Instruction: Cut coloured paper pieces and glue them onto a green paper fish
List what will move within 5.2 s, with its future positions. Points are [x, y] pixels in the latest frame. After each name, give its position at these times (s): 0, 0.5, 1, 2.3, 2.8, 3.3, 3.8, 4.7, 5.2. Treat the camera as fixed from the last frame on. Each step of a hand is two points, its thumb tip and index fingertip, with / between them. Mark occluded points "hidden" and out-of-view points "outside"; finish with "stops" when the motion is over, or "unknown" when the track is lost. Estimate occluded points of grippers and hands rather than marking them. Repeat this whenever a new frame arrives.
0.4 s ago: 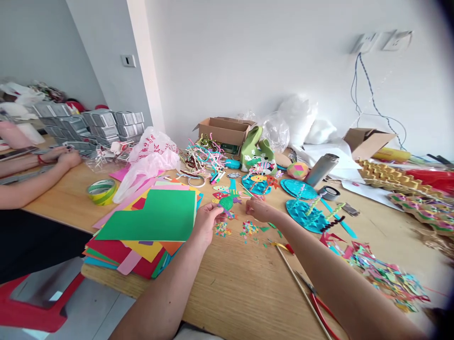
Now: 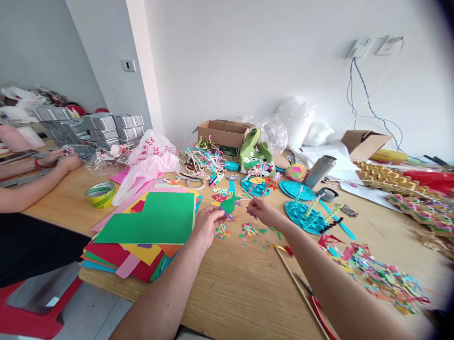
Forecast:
green paper fish: [228, 205] [241, 215] [233, 210] [238, 216] [241, 219] [241, 220] [242, 220] [239, 222] [237, 220]
purple paper strip: [250, 201] [244, 224] [244, 225] [239, 224] [240, 224] [239, 225] [238, 225] [240, 229] [236, 226]
left hand: [226, 212]/[224, 212] [238, 221]/[237, 221] [234, 217]/[230, 216] [236, 220]/[236, 220] [239, 223]/[240, 221] [239, 224]/[241, 225] [239, 226]/[241, 225] [240, 222]/[239, 225] [237, 219]/[236, 222]
right hand: [247, 208]/[250, 213] [242, 221]/[245, 222] [245, 225]/[245, 231] [243, 226]/[243, 229] [242, 226]/[250, 221] [242, 227]/[251, 222] [242, 227]/[250, 223] [241, 227]/[248, 224] [237, 230]/[241, 236]

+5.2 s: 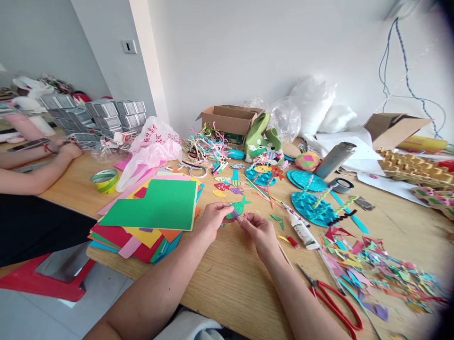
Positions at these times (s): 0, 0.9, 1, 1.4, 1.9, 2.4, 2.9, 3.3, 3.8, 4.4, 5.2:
green paper fish: [238, 209] [240, 211] [240, 211] [240, 211] [241, 212] [242, 213] [242, 214] [242, 213] [232, 205] [229, 204] [227, 202]
purple paper strip: [236, 214] [238, 216] [238, 216] [238, 215] [239, 219] [239, 220] [240, 224] [240, 223] [235, 214] [233, 213] [231, 211]
left hand: [238, 208]/[236, 211] [238, 211]/[237, 213] [238, 211]/[237, 213] [237, 209]/[238, 213] [240, 214]/[239, 216] [240, 215]/[238, 216] [240, 215]/[239, 217] [238, 215]/[237, 216] [231, 206]/[228, 207] [230, 205]/[228, 205] [227, 202]/[225, 203]
right hand: [237, 218]/[241, 225] [240, 216]/[242, 225] [239, 216]/[243, 226] [241, 216]/[243, 224] [239, 218]/[243, 226] [240, 218]/[245, 227] [240, 219]/[245, 227] [238, 219]/[244, 227] [249, 210]/[245, 219] [278, 192]/[274, 196] [261, 187]/[264, 188]

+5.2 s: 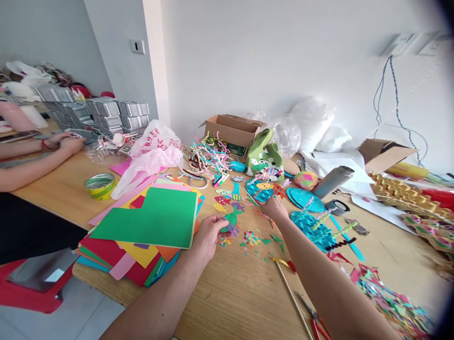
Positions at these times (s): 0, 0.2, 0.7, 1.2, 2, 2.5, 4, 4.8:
green paper fish: [231, 221] [230, 220] [231, 221] [230, 221] [237, 228] [240, 232] stops
purple paper strip: hidden hidden hidden [264, 204] [259, 224] [249, 235] [243, 236] [243, 233]
left hand: [231, 222]/[227, 222] [230, 222]/[227, 222] [230, 222]/[228, 222] [230, 221]/[227, 222] [238, 230]/[234, 229] [239, 231]/[239, 231] [236, 228]/[237, 229] [241, 233]/[240, 231]
right hand: [261, 204]/[264, 204] [260, 206]/[262, 208] [264, 205]/[266, 205] [261, 196]/[262, 195] [262, 226]/[261, 227] [253, 236]/[252, 228] [246, 240]/[244, 241] [245, 239]/[245, 242]

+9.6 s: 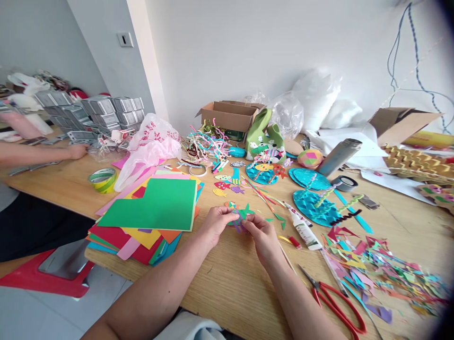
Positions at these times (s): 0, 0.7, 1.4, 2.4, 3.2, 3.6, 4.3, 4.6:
green paper fish: [240, 215] [244, 214] [300, 202] [243, 221] [242, 219] [241, 219] [231, 211] [232, 208]
purple paper strip: [243, 216] [246, 217] [303, 202] [245, 221] [244, 218] [243, 217] [239, 208] [238, 204]
red-handled scissors: [327, 295] [327, 295] [327, 295] [327, 295] [327, 295] [327, 295] [320, 292] [318, 291]
left hand: [241, 216]/[241, 217] [242, 216]/[241, 217] [230, 199]/[228, 203] [239, 221]/[240, 220] [238, 217]/[237, 220] [237, 215]/[237, 218] [235, 211]/[232, 210] [232, 209]/[227, 207]
right hand: [241, 219]/[243, 225] [246, 216]/[248, 222] [301, 209]/[305, 214] [244, 220]/[248, 228] [247, 218]/[250, 225] [245, 221]/[248, 227] [298, 266]/[295, 269] [318, 290]/[313, 287]

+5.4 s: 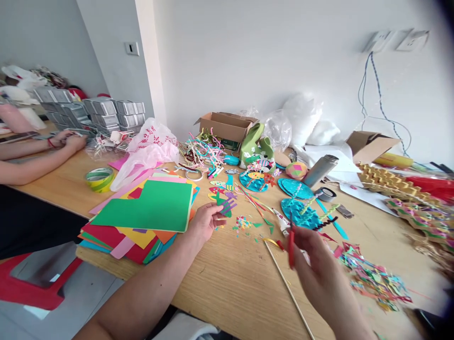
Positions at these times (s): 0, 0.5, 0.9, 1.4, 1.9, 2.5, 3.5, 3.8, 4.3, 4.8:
red-handled scissors: [258, 251] [228, 226] stops

